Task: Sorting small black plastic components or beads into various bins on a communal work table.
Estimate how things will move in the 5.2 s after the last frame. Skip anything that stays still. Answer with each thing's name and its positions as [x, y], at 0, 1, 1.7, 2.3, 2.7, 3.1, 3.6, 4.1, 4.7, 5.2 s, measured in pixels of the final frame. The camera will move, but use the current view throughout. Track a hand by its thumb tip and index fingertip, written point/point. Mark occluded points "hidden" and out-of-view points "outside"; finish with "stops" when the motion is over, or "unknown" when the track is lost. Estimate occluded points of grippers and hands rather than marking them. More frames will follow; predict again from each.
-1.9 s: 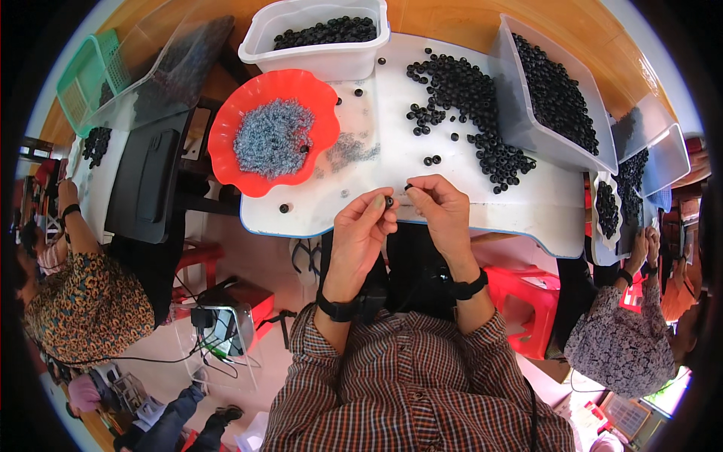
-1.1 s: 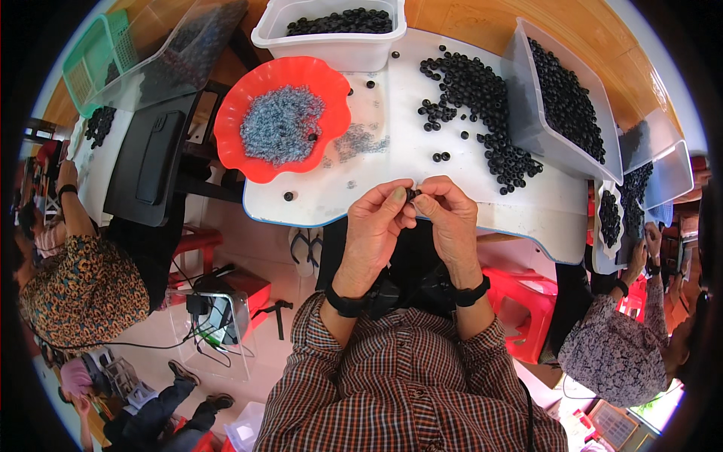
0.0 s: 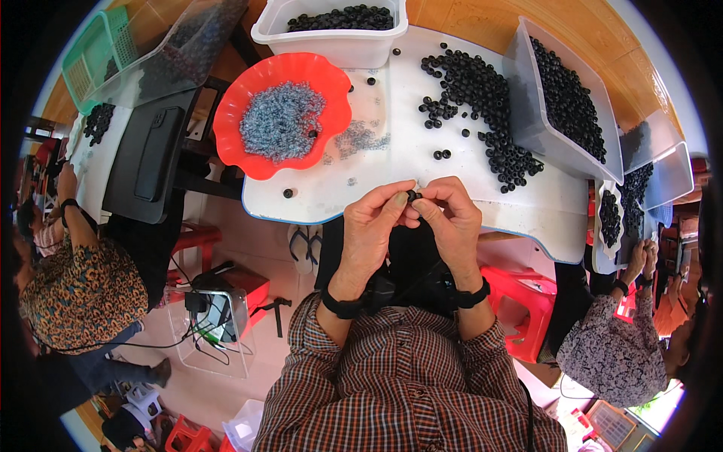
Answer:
black plastic bead: [410, 195] hidden [395, 168] hidden hidden hidden hidden hidden hidden hidden
left hand: [401, 196]/[410, 182] [406, 199]/[410, 190] [383, 159]/[400, 158] [361, 20]/[373, 26] [443, 113]/[458, 101] [453, 130]/[464, 119] [455, 133]/[456, 120] [449, 148]/[464, 144] [406, 126]/[411, 114] [421, 132]/[420, 118]
right hand: [419, 202]/[424, 194] [415, 208]/[416, 200] [435, 197]/[435, 189] [439, 187]/[440, 181] [451, 175]/[459, 165] [454, 167]/[467, 153] [458, 161]/[470, 149] [459, 164]/[472, 150] [460, 171]/[472, 154] [464, 172]/[474, 155]

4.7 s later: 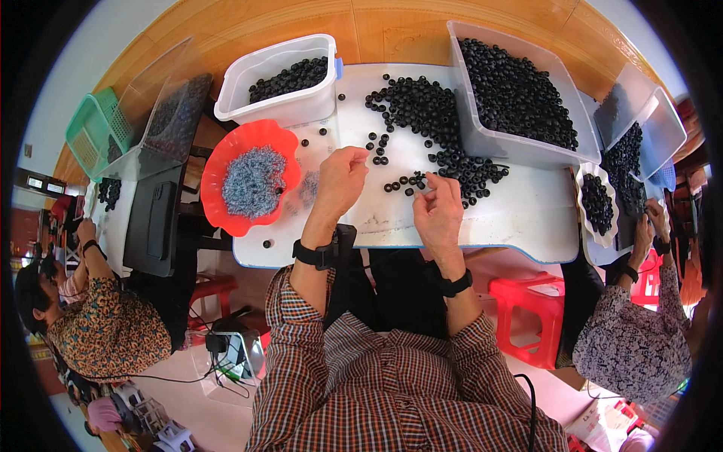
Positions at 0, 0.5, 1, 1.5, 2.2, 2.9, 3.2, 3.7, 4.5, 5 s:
black plastic bead: [376, 160] [375, 161] [373, 177] [372, 216] [354, 258] [344, 260] [344, 257] [338, 247] [355, 247] [369, 247]
left hand: [361, 165]/[364, 152] [377, 168]/[374, 154] [381, 184]/[374, 174] [363, 219]/[373, 207] [343, 255]/[355, 247] [335, 260]/[345, 251] [334, 257]/[345, 247] [329, 248]/[338, 236] [345, 246]/[354, 235] [360, 246]/[372, 237]
right hand: [420, 196]/[428, 177] [423, 197]/[428, 178] [429, 196]/[432, 180] [430, 197]/[434, 182] [356, 224]/[353, 216] [354, 209]/[350, 199] [351, 215]/[346, 205] [350, 218]/[348, 212] [365, 247]/[364, 242] [377, 244]/[381, 242]

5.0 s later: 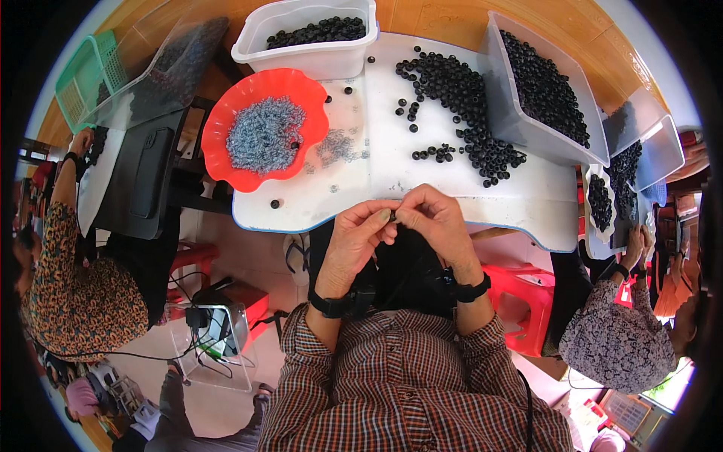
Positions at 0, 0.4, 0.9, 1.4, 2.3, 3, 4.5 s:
black plastic bead: [393, 215] [404, 210] [404, 210] [406, 204] [402, 197] [405, 197] [408, 199]
small black plastic cap: hidden hidden hidden [440, 172] [418, 196] stops
left hand: [384, 213]/[396, 205] [393, 206]/[405, 199] [394, 206]/[405, 199] [395, 201]/[407, 194] [389, 194]/[403, 186] [392, 196]/[403, 186] [396, 198]/[404, 189]
right hand: [402, 212]/[406, 211] [463, 160]/[460, 153] [456, 155]/[456, 151] [439, 177]/[441, 171] [420, 202]/[420, 192] [413, 205]/[415, 194] [414, 203]/[413, 194]

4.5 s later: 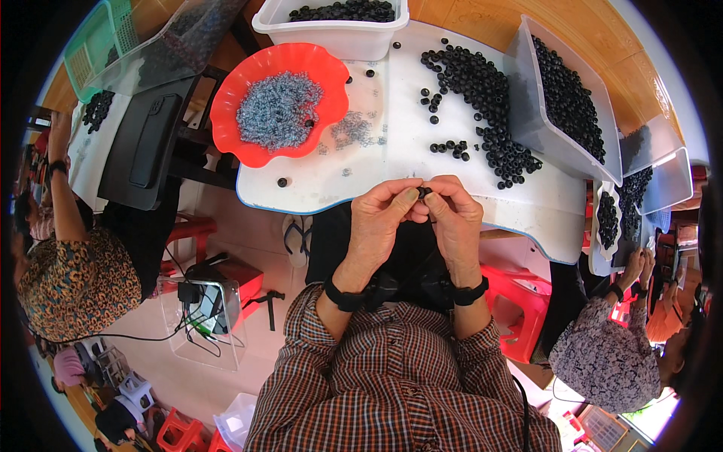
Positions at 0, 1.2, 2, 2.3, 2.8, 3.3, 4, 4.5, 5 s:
black plastic bead: [423, 192] [402, 184] hidden hidden hidden hidden hidden hidden hidden
black plastic bead: hidden hidden hidden hidden [447, 173] [413, 177] [362, 184] [362, 183] [377, 180]
left hand: [411, 190]/[419, 181] [390, 178]/[404, 171] [377, 40]/[384, 43] [421, 168]/[422, 167] [424, 187]/[428, 185] [388, 179]/[393, 174] [352, 183]/[364, 172] [351, 179]/[366, 172] [365, 178]/[380, 171]
right hand: [428, 198]/[428, 188] [429, 200]/[427, 191] [465, 187]/[465, 180] [465, 166]/[471, 157] [446, 183]/[455, 175] [409, 186]/[406, 173] [379, 149]/[378, 139] [383, 155]/[385, 148] [387, 182]/[389, 178]

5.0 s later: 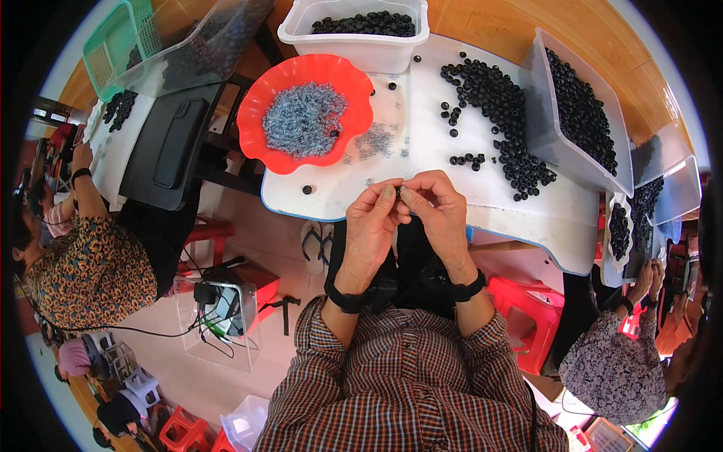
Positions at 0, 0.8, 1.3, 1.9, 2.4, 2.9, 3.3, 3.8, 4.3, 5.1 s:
black plastic bead: [398, 191] [413, 198] [425, 207] [427, 205] [429, 203] [428, 204] [428, 203] [429, 205] [431, 206] [423, 208]
small black plastic cap: hidden hidden hidden hidden [464, 189] [451, 201] [444, 204] [437, 205] [435, 206] [426, 209]
left hand: [387, 188]/[400, 181] [402, 194]/[415, 187] [416, 200]/[429, 196] [415, 198]/[431, 194] [417, 198]/[430, 192] [416, 201]/[429, 194] [415, 198]/[429, 189] [417, 202]/[430, 193] [419, 203]/[430, 192] [415, 202]/[424, 192]
right hand: [407, 193]/[410, 189] [420, 202]/[421, 197] [465, 183]/[468, 183] [492, 166]/[494, 163] [469, 192]/[465, 179] [456, 205]/[451, 192] [445, 211]/[445, 198] [439, 212]/[439, 199] [437, 212]/[437, 200] [434, 209]/[431, 201]

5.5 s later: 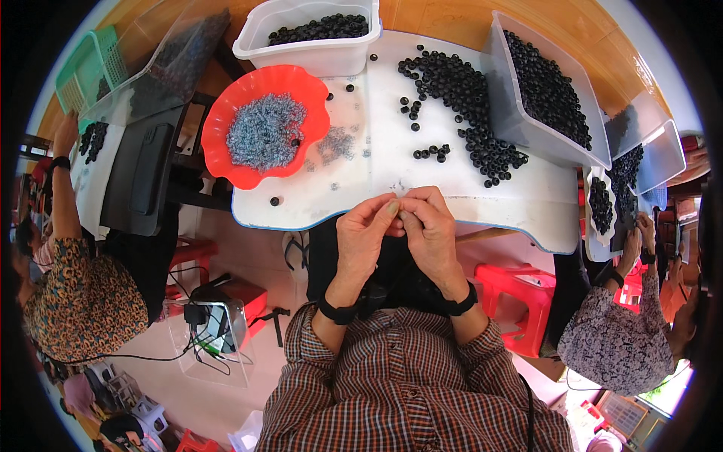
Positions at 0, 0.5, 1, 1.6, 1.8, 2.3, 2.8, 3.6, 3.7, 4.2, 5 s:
black plastic bead: [389, 199] [386, 192] [383, 185] hidden hidden hidden hidden hidden hidden hidden hidden
tiny clear plastic piece: hidden hidden hidden hidden hidden hidden [365, 140] [427, 193] [427, 193] [430, 191] [450, 177]
left hand: [390, 204]/[393, 195] [380, 205]/[394, 194] [370, 178]/[387, 173] [329, 30]/[339, 32] [358, 106]/[362, 110] [364, 141]/[363, 138] [364, 143]/[362, 137] [420, 196]/[422, 189] [420, 196]/[422, 190] [425, 184]/[430, 186] [435, 166]/[426, 153]
right hand: [405, 210]/[400, 204] [406, 211]/[408, 197] [423, 200]/[422, 190] [435, 196]/[435, 187] [434, 196]/[433, 187] [432, 197]/[431, 189] [430, 197]/[430, 189] [433, 201]/[430, 191] [433, 201]/[431, 192] [436, 197]/[437, 186] [453, 186]/[455, 179]

